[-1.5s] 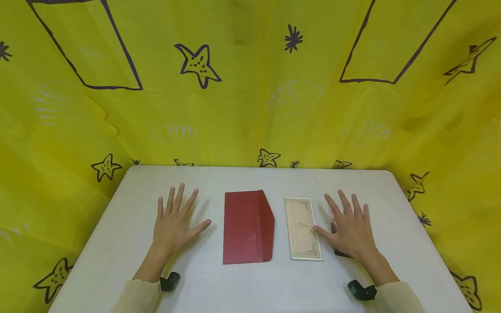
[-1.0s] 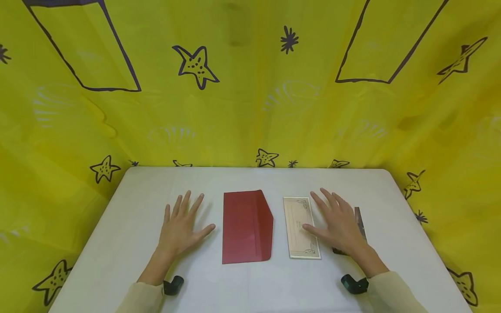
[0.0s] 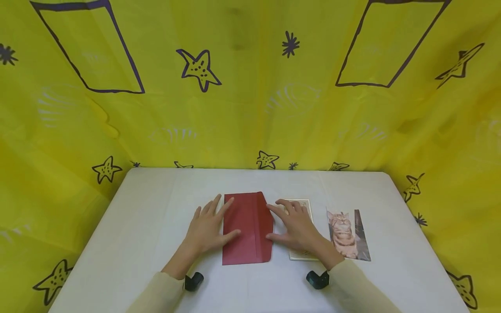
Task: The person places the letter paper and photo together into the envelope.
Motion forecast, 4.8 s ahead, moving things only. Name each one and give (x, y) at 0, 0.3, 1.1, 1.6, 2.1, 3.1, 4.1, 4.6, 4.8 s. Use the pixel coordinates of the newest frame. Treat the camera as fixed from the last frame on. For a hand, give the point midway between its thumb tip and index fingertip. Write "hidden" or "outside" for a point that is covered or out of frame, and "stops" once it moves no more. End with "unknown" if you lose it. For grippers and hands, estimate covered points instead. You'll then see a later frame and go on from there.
left hand: (240, 215) (249, 216) (262, 221) (262, 221) (261, 222) (260, 223) stops
right hand: (271, 221) (268, 223) (270, 225) (270, 225) (270, 225) (270, 225) (270, 225) (272, 223) (281, 221)

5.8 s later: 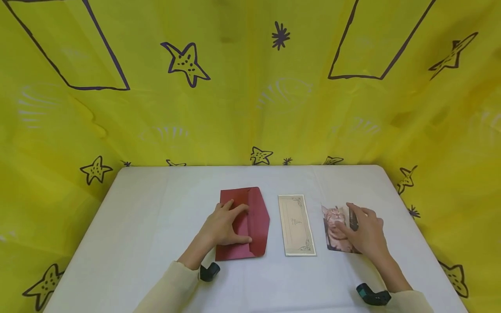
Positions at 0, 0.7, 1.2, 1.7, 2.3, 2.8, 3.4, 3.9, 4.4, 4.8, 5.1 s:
cat photo: (343, 228) (342, 228) (342, 229) (341, 228) (340, 227) (340, 224) (338, 221) (331, 217) (318, 215) (307, 215) (290, 216)
right hand: (347, 215) (355, 220) (356, 222) (360, 220) (360, 222) (360, 218) (359, 211) (350, 206) (337, 204) (324, 204) (307, 204)

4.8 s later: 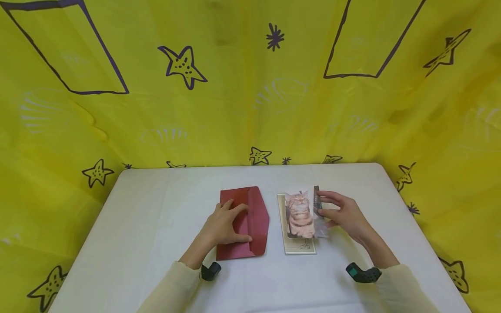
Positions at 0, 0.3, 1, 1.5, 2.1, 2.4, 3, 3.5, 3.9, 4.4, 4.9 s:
cat photo: (305, 214) (289, 215) (264, 217) (255, 217) (252, 217) stops
right hand: (322, 202) (306, 203) (279, 205) (266, 207) (260, 208) (257, 208) (251, 206) (250, 205) (251, 202) (250, 201) (252, 206)

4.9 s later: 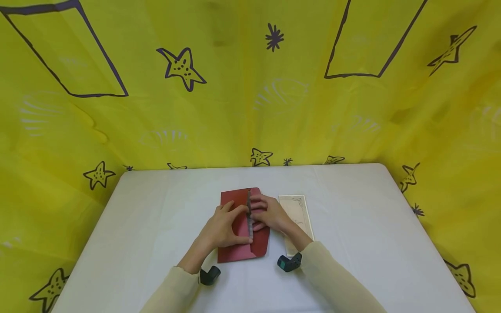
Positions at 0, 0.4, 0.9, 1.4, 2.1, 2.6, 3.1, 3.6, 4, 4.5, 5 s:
right hand: (253, 208) (254, 207) (273, 207) (299, 206) (309, 212) (303, 214) stops

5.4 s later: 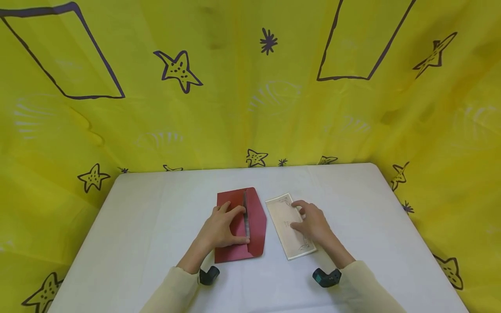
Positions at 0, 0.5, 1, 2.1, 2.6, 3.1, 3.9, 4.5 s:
cream folded letter paper: (290, 226) (292, 227) (292, 226) (268, 220) (264, 219) (263, 219) (254, 221) (251, 222)
right hand: (296, 215) (303, 217) (302, 216) (280, 210) (276, 208) (275, 208) (263, 212) (261, 211)

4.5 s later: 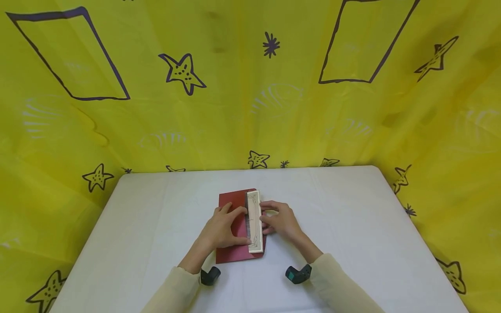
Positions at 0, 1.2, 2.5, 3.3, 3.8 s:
right hand: (263, 212) (254, 210) (251, 207) (252, 208) (257, 206)

